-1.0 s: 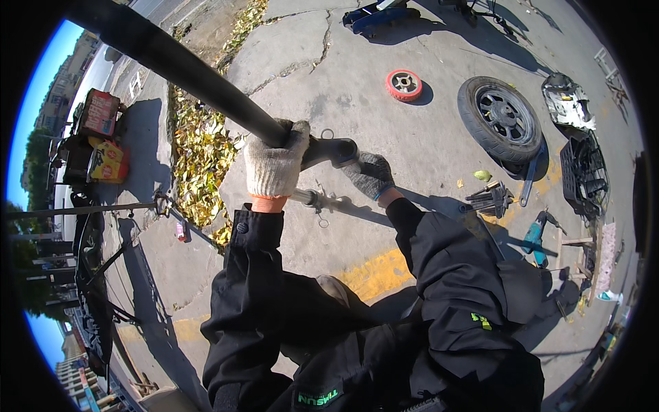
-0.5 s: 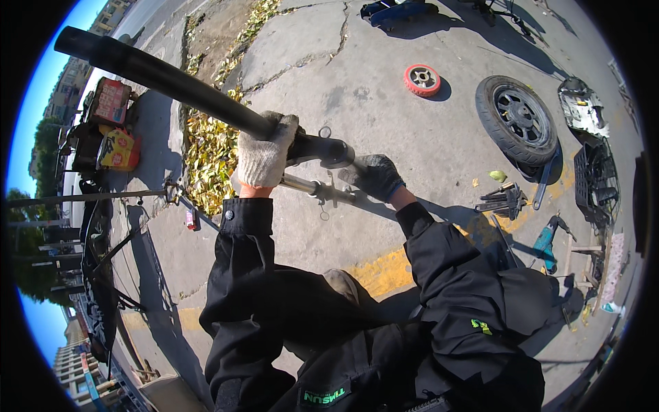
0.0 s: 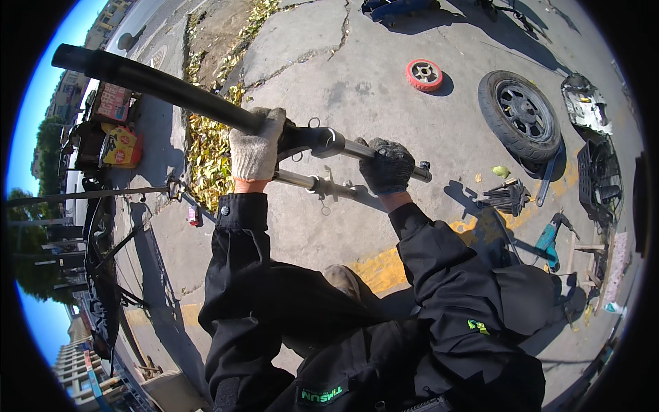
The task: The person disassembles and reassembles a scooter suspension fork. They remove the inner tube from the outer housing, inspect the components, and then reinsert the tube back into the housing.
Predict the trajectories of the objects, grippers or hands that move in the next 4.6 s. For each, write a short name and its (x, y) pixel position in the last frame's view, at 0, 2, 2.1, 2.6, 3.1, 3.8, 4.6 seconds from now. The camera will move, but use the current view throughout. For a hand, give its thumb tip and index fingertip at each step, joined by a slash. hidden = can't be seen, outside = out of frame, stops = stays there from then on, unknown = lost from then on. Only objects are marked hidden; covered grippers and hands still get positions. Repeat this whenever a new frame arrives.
black steering stem with fork yoke: (206, 103) (322, 92) (323, 98) (329, 109) (355, 91) (415, 81) (347, 91)
black and chrome fork leg: (381, 158) (387, 167) (399, 172) (394, 177) (385, 193) (410, 186) (375, 187)
black and chrome fork leg: (317, 185) (334, 189) (337, 190) (338, 192) (351, 186) (350, 171) (348, 175)
left hand: (277, 113)/(280, 123) (354, 107)/(344, 114) (358, 109)/(346, 115) (363, 149)/(355, 128) (354, 195)/(346, 160) (374, 166)/(366, 164) (354, 174)/(338, 178)
right hand: (359, 144)/(373, 153) (371, 167)/(372, 157) (376, 165)/(381, 158) (388, 115)/(369, 67) (311, 74)/(280, 57) (380, 45)/(356, 23) (296, 50)/(309, 54)

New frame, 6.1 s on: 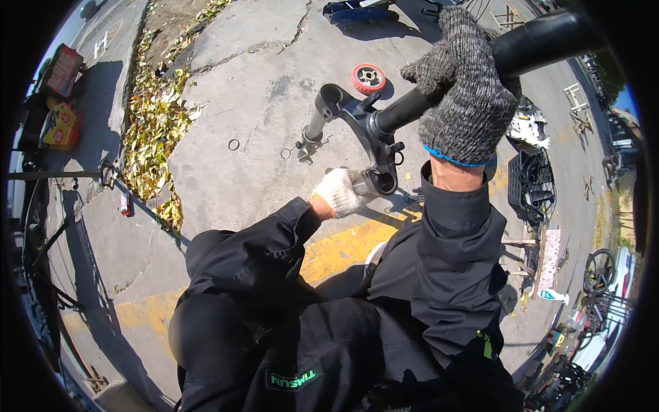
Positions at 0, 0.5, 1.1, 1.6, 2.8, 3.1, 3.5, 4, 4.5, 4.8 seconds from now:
black steering stem with fork yoke: (422, 100) (445, 98) (427, 126) (423, 138) (402, 136) (444, 146) (428, 146) (423, 148) (432, 143) (428, 116)
black and chrome fork leg: (352, 187) (356, 179) (354, 194) (354, 192) (352, 197) (365, 208) (361, 205) (356, 193) (354, 182) (342, 182)
black and chrome fork leg: (313, 132) (339, 92) stops
left hand: (368, 196)/(363, 185) (372, 189)/(368, 179) (373, 203)/(370, 190) (360, 200)/(363, 188) (362, 204)/(363, 194) (363, 211)/(366, 198) (364, 214)/(368, 199) (366, 205)/(366, 187) (365, 195)/(365, 174) (328, 210)/(322, 191)
right hand: (424, 52)/(423, 20) (466, 50)/(464, 28) (455, 80)/(461, 63) (449, 97)/(446, 69) (391, 99)/(412, 78) (430, 102)/(441, 74) (490, 101)/(469, 79) (485, 102)/(476, 79) (514, 97)/(492, 119) (465, 70)/(463, 71)

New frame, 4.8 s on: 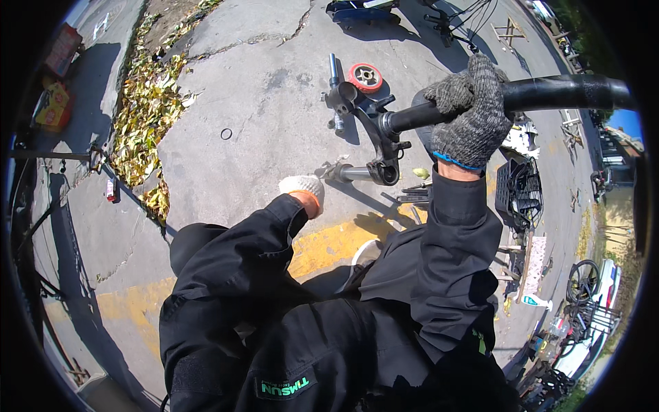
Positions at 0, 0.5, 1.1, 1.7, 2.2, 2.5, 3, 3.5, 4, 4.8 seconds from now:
black steering stem with fork yoke: (432, 113) (460, 136) (421, 139) (453, 141) (423, 150) (414, 139) (378, 196) (364, 183) (377, 199) (371, 185)
black and chrome fork leg: (343, 172) (347, 170) (358, 178) (381, 170) (321, 108) (285, 134) (268, 186) (257, 111) (220, 112) (182, 97)
left hand: (318, 205)/(313, 186) (330, 191)/(330, 185) (295, 109)/(317, 119) (368, 169)/(359, 169) (360, 175)/(347, 158) (334, 170)/(321, 160) (330, 204)/(327, 200) (247, 84)/(233, 88) (145, 58)/(158, 67) (87, 148)/(162, 45)
right hand: (471, 73)/(469, 74) (490, 111)/(490, 108) (458, 129)/(447, 102) (510, 106)/(492, 101) (484, 162)/(471, 153) (456, 114)/(443, 114) (364, 214)/(370, 193) (365, 194)/(370, 181) (367, 199)/(376, 182) (357, 181)/(357, 164)

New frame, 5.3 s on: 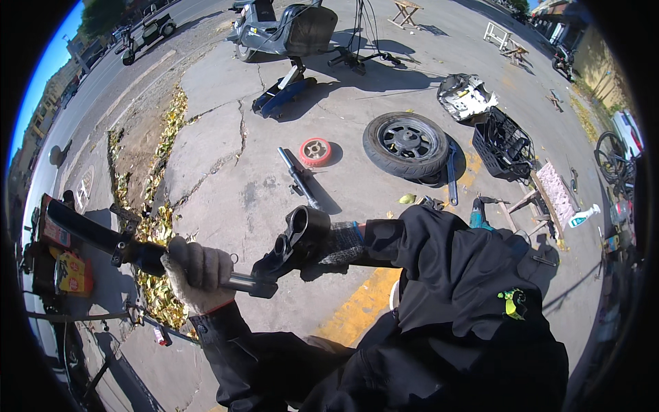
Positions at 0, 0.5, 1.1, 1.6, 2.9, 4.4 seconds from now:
black steering stem with fork yoke: (307, 242) (297, 236) (310, 250) (320, 228) (139, 226) (168, 214)
black and chrome fork leg: (160, 260) (173, 237) (191, 251) (200, 244) (297, 232) (254, 245)
metal T-handle socket wrench: hidden hidden hidden hidden (470, 240) (368, 116)
left hand: (162, 269)/(182, 258) (150, 250)/(172, 222) (164, 236)/(172, 237) (175, 227)/(188, 229) (174, 232)/(176, 231) (190, 199)/(197, 215)
right hand: (303, 276)/(283, 259) (294, 252)/(304, 244) (314, 265)/(327, 259) (328, 241)/(335, 228) (319, 237)/(308, 224) (399, 195)/(388, 199)

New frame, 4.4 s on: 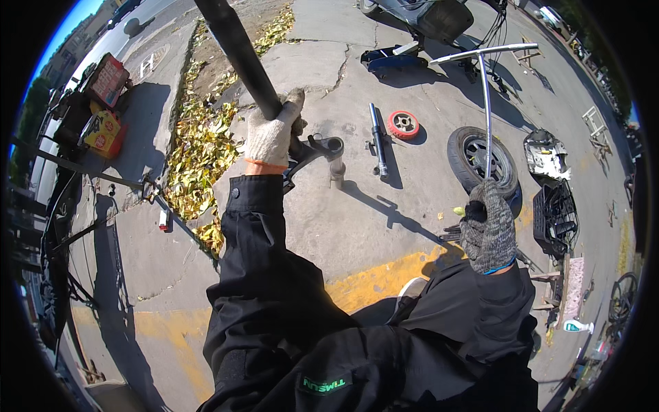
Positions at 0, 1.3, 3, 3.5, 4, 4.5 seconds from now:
black steering stem with fork yoke: (266, 98) (276, 101) (325, 89) (292, 88) (266, 109) (247, 144)
black and chrome fork leg: (337, 170) (334, 163) (357, 163) (354, 163) (380, 224) (380, 224)
metal T-handle socket wrench: (487, 118) (412, 173) (454, 188) (417, 170) (477, 125) (454, 182)
left hand: (299, 95)/(294, 113) (309, 91)/(302, 113) (361, 92)/(347, 103) (336, 79)/(327, 97) (298, 94)/(292, 116) (255, 97)/(242, 127)
right hand: (483, 197)/(472, 196) (407, 242)/(400, 247) (424, 253)/(424, 248) (427, 239)/(424, 249) (479, 201)/(468, 201) (471, 205)/(479, 207)

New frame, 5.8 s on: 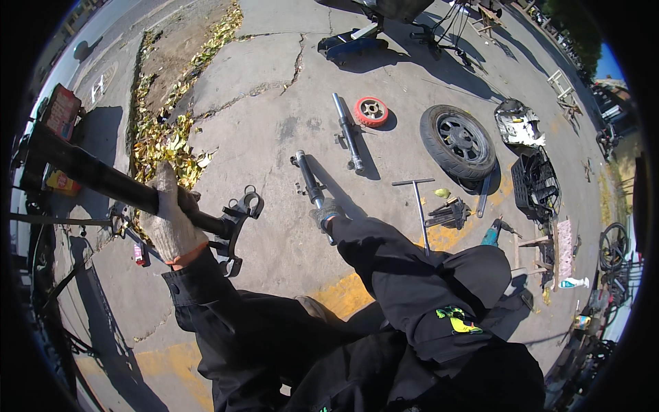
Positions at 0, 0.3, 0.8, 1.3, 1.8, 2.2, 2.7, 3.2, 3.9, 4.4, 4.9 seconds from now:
black steering stem with fork yoke: (149, 199) (162, 185) (253, 195) (378, 246) (403, 232) (387, 235) (382, 205) (373, 224) (378, 221) (368, 231) (370, 248)
black and chrome fork leg: (316, 196) (321, 139) stops
left hand: (168, 164)/(172, 187) (185, 158)/(188, 179) (289, 189)/(284, 200) (379, 256)/(385, 242) (389, 232)/(387, 222) (378, 236)/(381, 221) (383, 229)/(376, 206) (379, 231)/(374, 217) (308, 195)/(326, 206) (310, 174)/(325, 185) (338, 238)/(354, 242)
right hand: (311, 214)/(321, 208) (343, 236)/(341, 224) (353, 260)/(353, 225) (377, 247)/(380, 229) (409, 235)/(407, 211) (399, 241)/(390, 222) (388, 215)/(381, 196) (377, 235)/(376, 214) (390, 243)/(387, 221) (394, 287)/(381, 258) (361, 263)/(358, 245)

